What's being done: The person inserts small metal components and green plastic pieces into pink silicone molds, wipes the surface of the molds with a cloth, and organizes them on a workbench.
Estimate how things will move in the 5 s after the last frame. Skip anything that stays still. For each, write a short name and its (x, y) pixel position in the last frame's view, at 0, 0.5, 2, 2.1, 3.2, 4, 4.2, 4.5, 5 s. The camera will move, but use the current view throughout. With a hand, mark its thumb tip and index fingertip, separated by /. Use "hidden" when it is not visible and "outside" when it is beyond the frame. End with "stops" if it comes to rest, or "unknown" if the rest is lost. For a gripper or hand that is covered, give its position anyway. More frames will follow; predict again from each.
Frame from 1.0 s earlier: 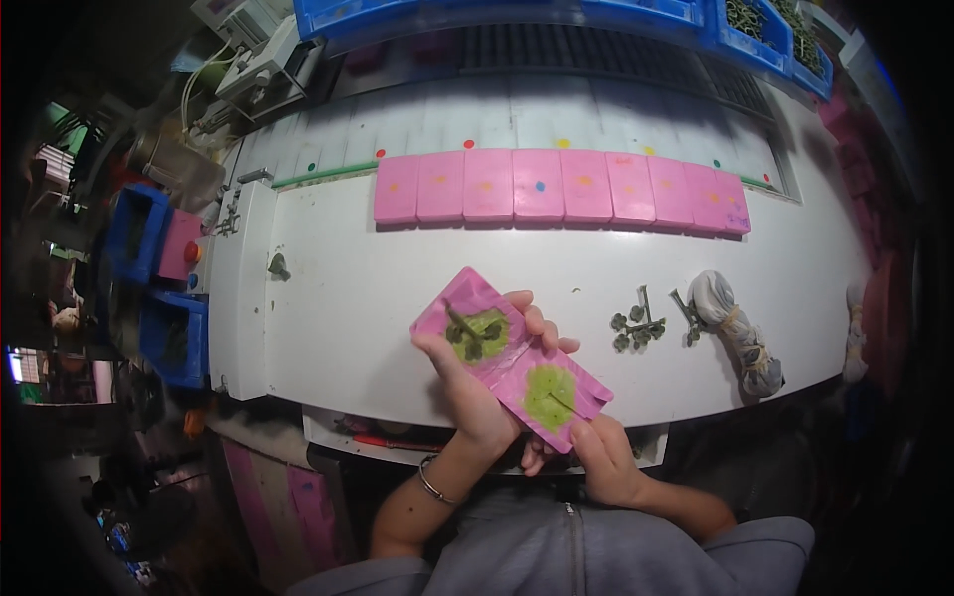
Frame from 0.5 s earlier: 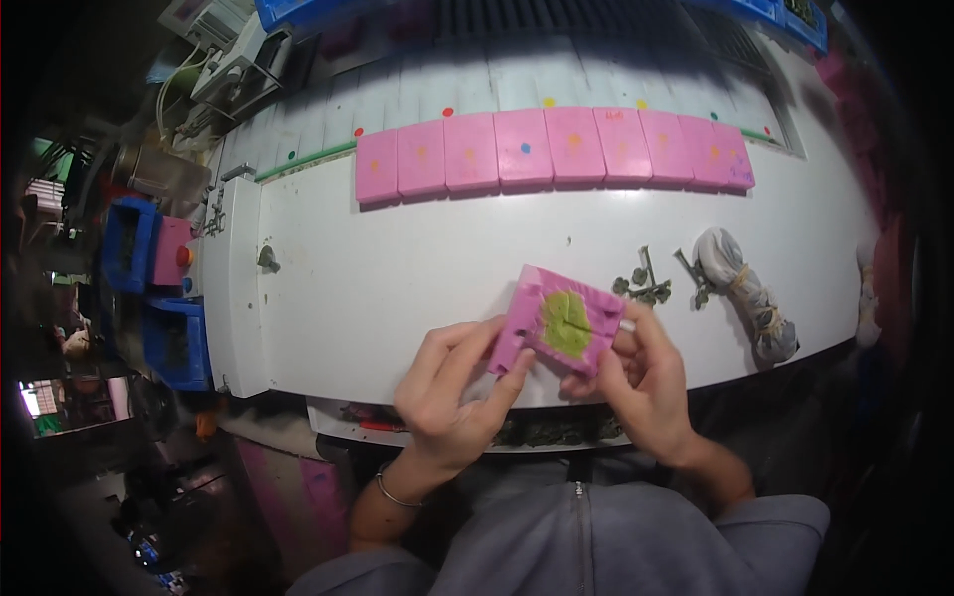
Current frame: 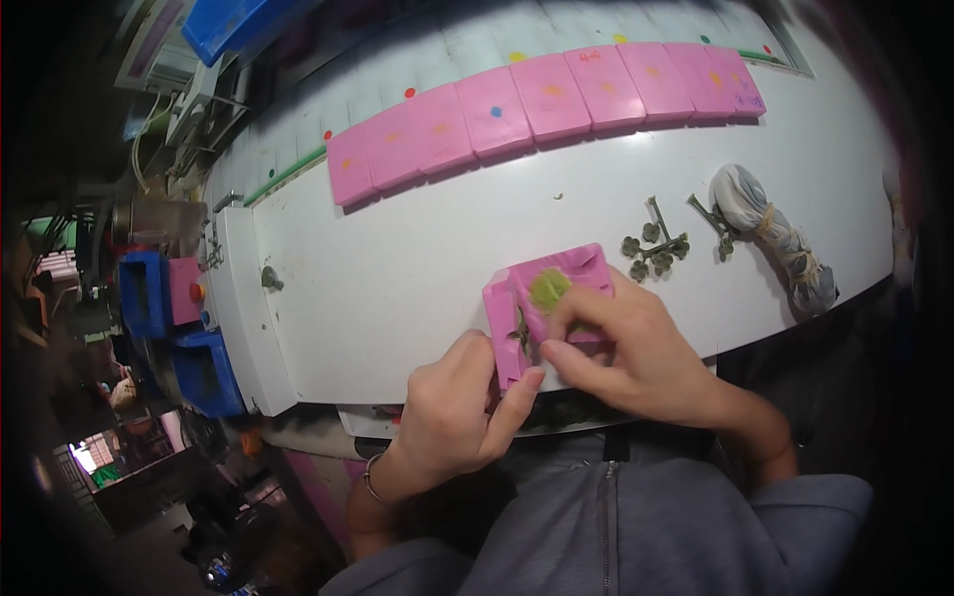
pink hinged silicone mold with green inside: (540, 310) (532, 301) (544, 298) (545, 300) (548, 301) (552, 305) (554, 305) (531, 321) (546, 371)
dark green plastic sprig: (523, 334) (526, 337) (542, 323) (543, 325) (549, 331) (552, 337) (549, 337) (504, 328) (548, 329)
left hand: (534, 372)/(506, 365) (525, 369)/(520, 338) (535, 362)/(530, 333) (534, 364)/(527, 339) (537, 368)/(532, 350) (540, 369)/(536, 346) (531, 364)/(525, 338) (473, 377)/(483, 261) (415, 330)/(541, 233)
right hand: (563, 335)/(570, 332) (538, 352)/(566, 349) (546, 355)/(578, 343) (546, 352)/(577, 346) (541, 354)/(590, 353) (541, 354)/(589, 355) (551, 346)/(593, 347) (581, 347)/(563, 385) (589, 292)/(581, 271)

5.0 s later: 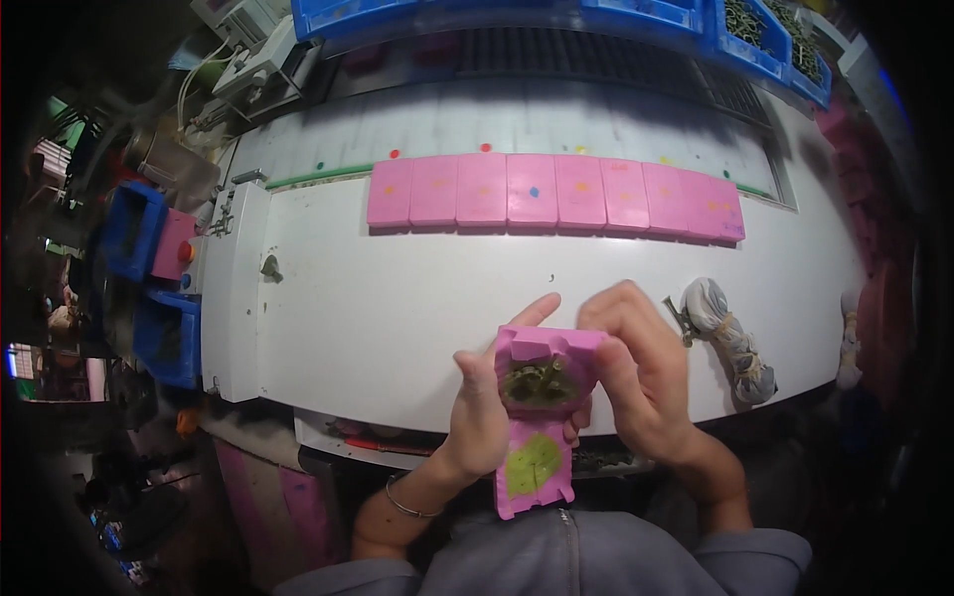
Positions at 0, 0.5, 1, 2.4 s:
pink hinged silicone mold with green inside: (540, 410) (535, 402) (531, 385) (539, 380)
dark green plastic sprig: (537, 380) (543, 391) (540, 379) (638, 341)
left hand: (451, 352)/(545, 301) (507, 413)/(567, 320) (493, 330)/(548, 319) (495, 311)/(555, 311)
right hand: (591, 351)/(581, 336) (612, 312)/(577, 287) (576, 381)/(569, 365) (695, 349)/(703, 311)

